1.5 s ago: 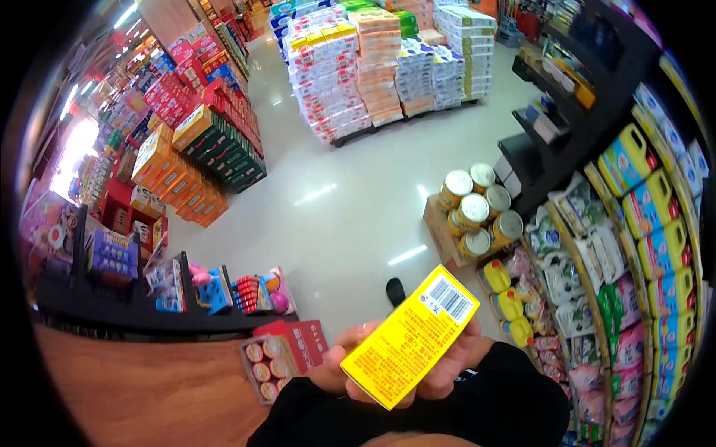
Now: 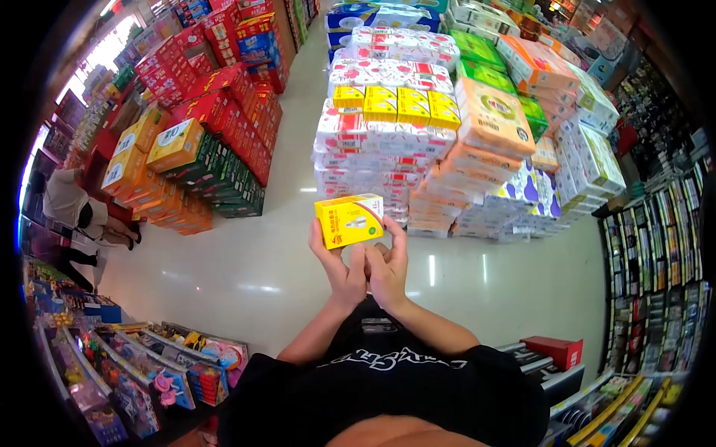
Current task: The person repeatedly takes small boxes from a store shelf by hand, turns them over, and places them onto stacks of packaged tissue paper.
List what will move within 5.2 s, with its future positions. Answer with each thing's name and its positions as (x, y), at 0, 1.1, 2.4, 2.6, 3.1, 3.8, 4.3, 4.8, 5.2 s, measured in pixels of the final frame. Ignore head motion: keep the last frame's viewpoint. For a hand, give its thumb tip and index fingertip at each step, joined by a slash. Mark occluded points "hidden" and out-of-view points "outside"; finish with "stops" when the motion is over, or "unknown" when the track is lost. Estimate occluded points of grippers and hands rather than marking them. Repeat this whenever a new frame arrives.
small yellow box: (350, 220) (344, 107) hidden hidden hidden hidden hidden hidden hidden
left hand: (357, 247)/(318, 220) (341, 111)/(329, 112) outside outside outside outside unknown
right hand: (366, 247)/(383, 219) (359, 118)/(359, 111) (328, 440)/(319, 435) outside outside outside unknown

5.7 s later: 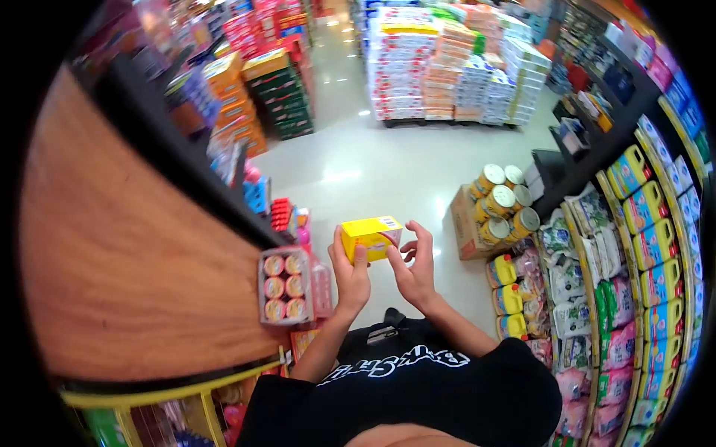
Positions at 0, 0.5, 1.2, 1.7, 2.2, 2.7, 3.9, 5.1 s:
small yellow box: (370, 238) (429, 152) (439, 76) (435, 38) (432, 26) stops
left hand: (357, 246)/(340, 229) (421, 144)/(410, 135) (433, 71)/(429, 82) (429, 33)/(427, 36) (428, 24)/(424, 25) (423, 20)/(421, 23) (439, 65)/(435, 71) (443, 183)/(443, 202)
right hand: (387, 252)/(405, 224) (432, 163)/(448, 151) (450, 74)/(452, 73) (445, 37)/(445, 38) (439, 26)/(441, 26) (432, 18)/(433, 19) (450, 47)/(445, 50) (442, 160)/(435, 179)

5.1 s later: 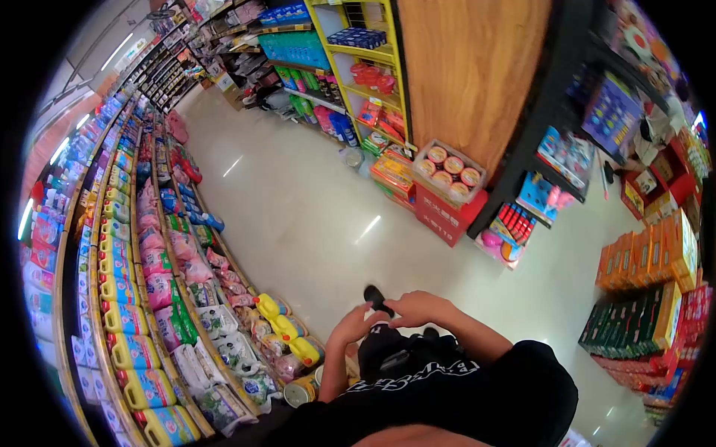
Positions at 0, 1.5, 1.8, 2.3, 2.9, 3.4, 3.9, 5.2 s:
small blue and green box: hidden (397, 25) (397, 32) (339, 8) (326, 144) (539, 364) outside hidden
left hand: (378, 314)/(370, 303) (374, 45)/(384, 32) (395, 38)/(403, 30) (339, 22)/(342, 16) (333, 157)/(346, 130) (532, 350)/(556, 323) outside unknown
right hand: (390, 326)/(386, 306) (381, 33)/(397, 29) (396, 35)/(412, 31) (332, 20)/(331, 15) (321, 145)/(315, 143) (502, 349)/(496, 404) outside unknown

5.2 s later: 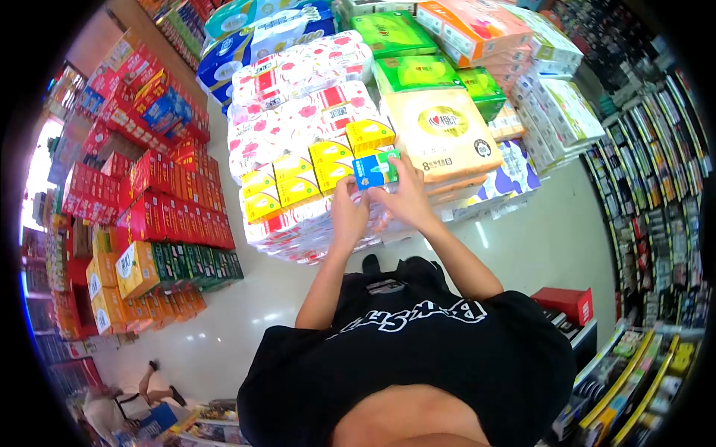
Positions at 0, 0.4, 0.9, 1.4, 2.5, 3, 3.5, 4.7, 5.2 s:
small blue and green box: (377, 169) (377, 152) stops
left hand: (367, 193)/(354, 180) (369, 175)/(355, 162) (384, 274)/(366, 267) (413, 437)/(406, 437) outside outside outside outside outside
right hand: (372, 194)/(392, 162) (377, 198)/(373, 167) (408, 294)/(383, 280) outside outside outside outside outside outside

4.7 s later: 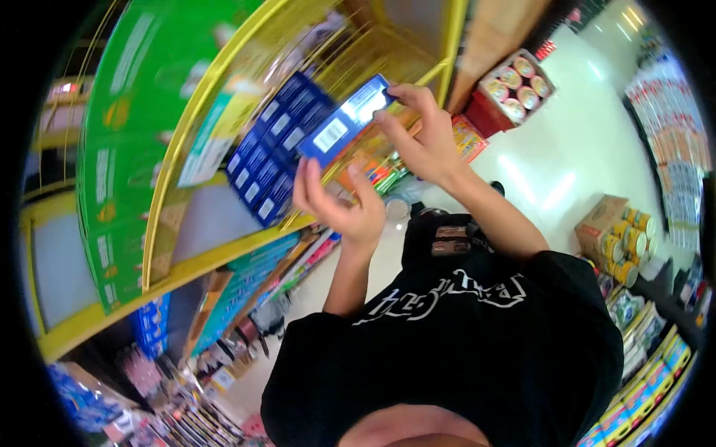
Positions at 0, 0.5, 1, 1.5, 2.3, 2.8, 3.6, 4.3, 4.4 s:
flat dark blue box with yellow stripe: (347, 121) (653, 144) (689, 198) hidden hidden hidden hidden hidden hidden
left hand: (356, 166)/(312, 158) (640, 154)/(648, 129) (682, 183)/(692, 172) unknown
right hand: (382, 119)/(396, 94) (655, 169)/(664, 159) (686, 219)/(689, 222) unknown

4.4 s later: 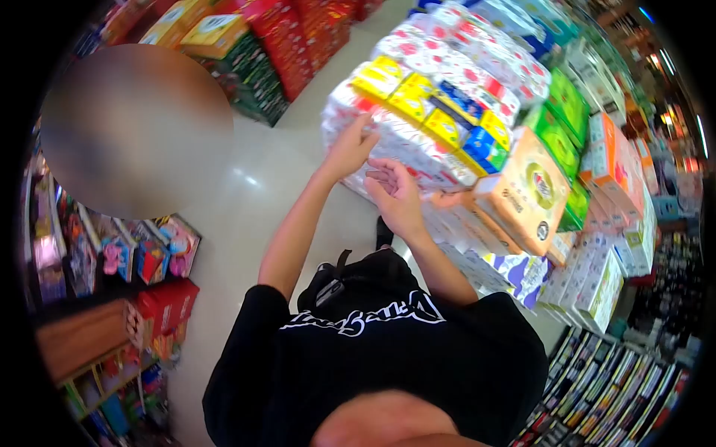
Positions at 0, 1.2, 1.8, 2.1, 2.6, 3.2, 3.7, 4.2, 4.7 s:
flat dark blue box with yellow stripe: hidden hidden (97, 392) (97, 392) (97, 392) (96, 390) (96, 394) (124, 410) (140, 400)
left hand: (376, 137)/(370, 117) (162, 404)/(155, 399) (149, 422)/(142, 418) (137, 415)/(133, 412) (115, 407)/(115, 407) (97, 397)/(94, 396) (98, 403)/(93, 401) (117, 409)/(113, 402) (129, 393)/(131, 388)
right hand: (366, 183)/(372, 162) (160, 411)/(159, 406) (146, 427)/(145, 424) (136, 418)/(134, 414) (106, 402)/(100, 396) (97, 392)/(93, 387) (97, 398)/(93, 393) (127, 421)/(126, 419) (145, 418)/(144, 416)

